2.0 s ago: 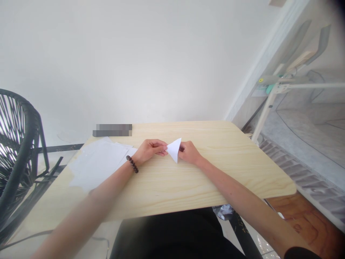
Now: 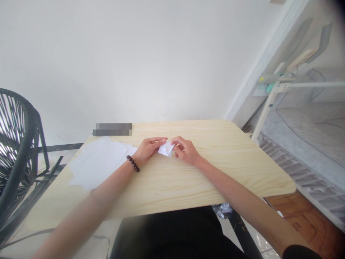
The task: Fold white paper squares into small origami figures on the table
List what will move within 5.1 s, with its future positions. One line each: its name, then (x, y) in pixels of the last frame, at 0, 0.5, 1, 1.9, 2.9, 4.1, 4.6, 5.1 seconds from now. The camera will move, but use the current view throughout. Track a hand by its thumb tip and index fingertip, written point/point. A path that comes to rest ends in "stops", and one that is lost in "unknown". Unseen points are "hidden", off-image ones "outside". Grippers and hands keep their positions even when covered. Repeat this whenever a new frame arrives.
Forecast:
left hand: (166, 141)/(168, 139) (165, 143)/(168, 140) (166, 143)/(168, 141) (165, 141)/(167, 138) (170, 151)/(171, 152) (172, 154)/(171, 156) (169, 147)/(171, 155) (168, 146)/(169, 148)
right hand: (175, 147)/(172, 145) (173, 147)/(174, 147) (173, 147)/(175, 153) (174, 145)/(176, 153) (174, 145)/(176, 152) (175, 142)/(174, 146) (174, 143)/(173, 145) (174, 145)/(175, 150)

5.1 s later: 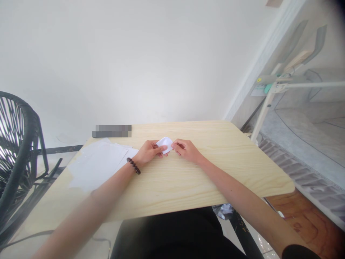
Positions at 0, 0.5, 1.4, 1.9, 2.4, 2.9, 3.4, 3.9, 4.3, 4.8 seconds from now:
folded white origami paper: (165, 145) (166, 145) (164, 151) (164, 150) (165, 146) (167, 143) (167, 144) (167, 145) (164, 152) (166, 145)
left hand: (167, 148)/(169, 149) (167, 148)/(168, 149) (166, 144)/(168, 145) (167, 149)/(167, 150) (168, 154)/(168, 155) (168, 150)/(169, 150) (166, 146)/(169, 146) (163, 142)/(168, 144) (164, 144)/(166, 148) (167, 150)/(169, 150)

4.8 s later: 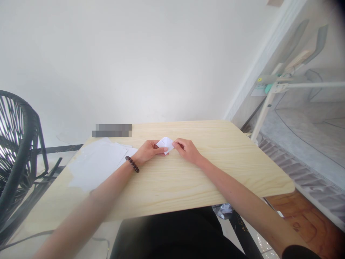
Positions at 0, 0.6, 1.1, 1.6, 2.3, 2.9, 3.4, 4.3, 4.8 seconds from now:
folded white origami paper: (166, 145) (167, 144) (169, 149) (170, 152) (170, 148) (168, 144) (169, 144) (168, 148) (168, 150)
left hand: (167, 149)/(169, 150) (163, 141)/(168, 144) (166, 153)/(169, 145) (167, 155)/(170, 150) (166, 149)/(169, 146) (166, 146)/(169, 143) (167, 142)/(169, 141) (169, 147)/(169, 144) (168, 149)/(170, 147)
right hand: (174, 145)/(175, 150) (175, 143)/(175, 148) (175, 146)/(180, 151) (175, 153)/(172, 149) (177, 146)/(174, 145) (175, 146)/(173, 144) (176, 142)/(175, 142) (174, 146)/(175, 142) (174, 147)/(174, 153)

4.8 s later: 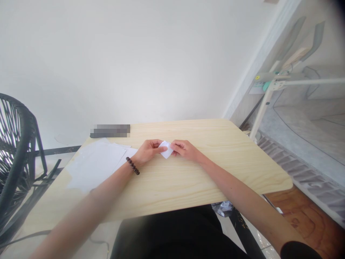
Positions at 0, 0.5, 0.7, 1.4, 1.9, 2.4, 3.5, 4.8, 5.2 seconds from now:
left hand: (167, 148)/(168, 147) (167, 146)/(169, 147) (166, 147)/(169, 150) (167, 147)/(169, 146) (167, 149)/(169, 149) (166, 146)/(168, 150) (168, 149)/(169, 145) (161, 140)/(167, 143) (165, 144)/(168, 145)

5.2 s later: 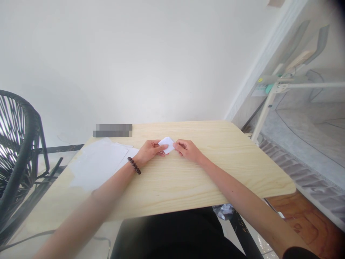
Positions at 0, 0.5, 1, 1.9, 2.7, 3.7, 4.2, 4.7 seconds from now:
folded white origami paper: (167, 145) (168, 147) (168, 152) (167, 152) (170, 143) (168, 147) stops
right hand: (175, 145)/(178, 152) (175, 147)/(178, 154) (174, 150)/(176, 156) (174, 151)/(175, 155) (174, 151)/(177, 154) (173, 155)/(176, 158) (175, 147)/(173, 141) (177, 148)/(173, 149)

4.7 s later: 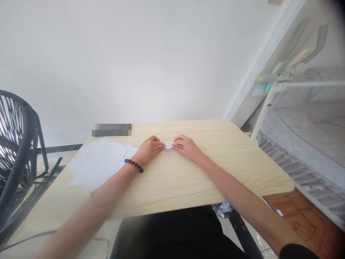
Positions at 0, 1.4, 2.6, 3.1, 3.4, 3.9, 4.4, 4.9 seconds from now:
left hand: (164, 148)/(166, 147) (167, 145)/(168, 143) (168, 146)/(167, 142) (168, 148)/(168, 148) (169, 147)/(169, 148) (168, 147)/(170, 148) (170, 149)/(169, 155) (169, 148)/(169, 156)
right hand: (176, 147)/(172, 148) (176, 143)/(173, 142) (174, 143)/(176, 142) (172, 147)/(172, 153) (173, 149)/(172, 154) (174, 144)/(175, 152) (175, 144)/(178, 153) (174, 145)/(179, 154)

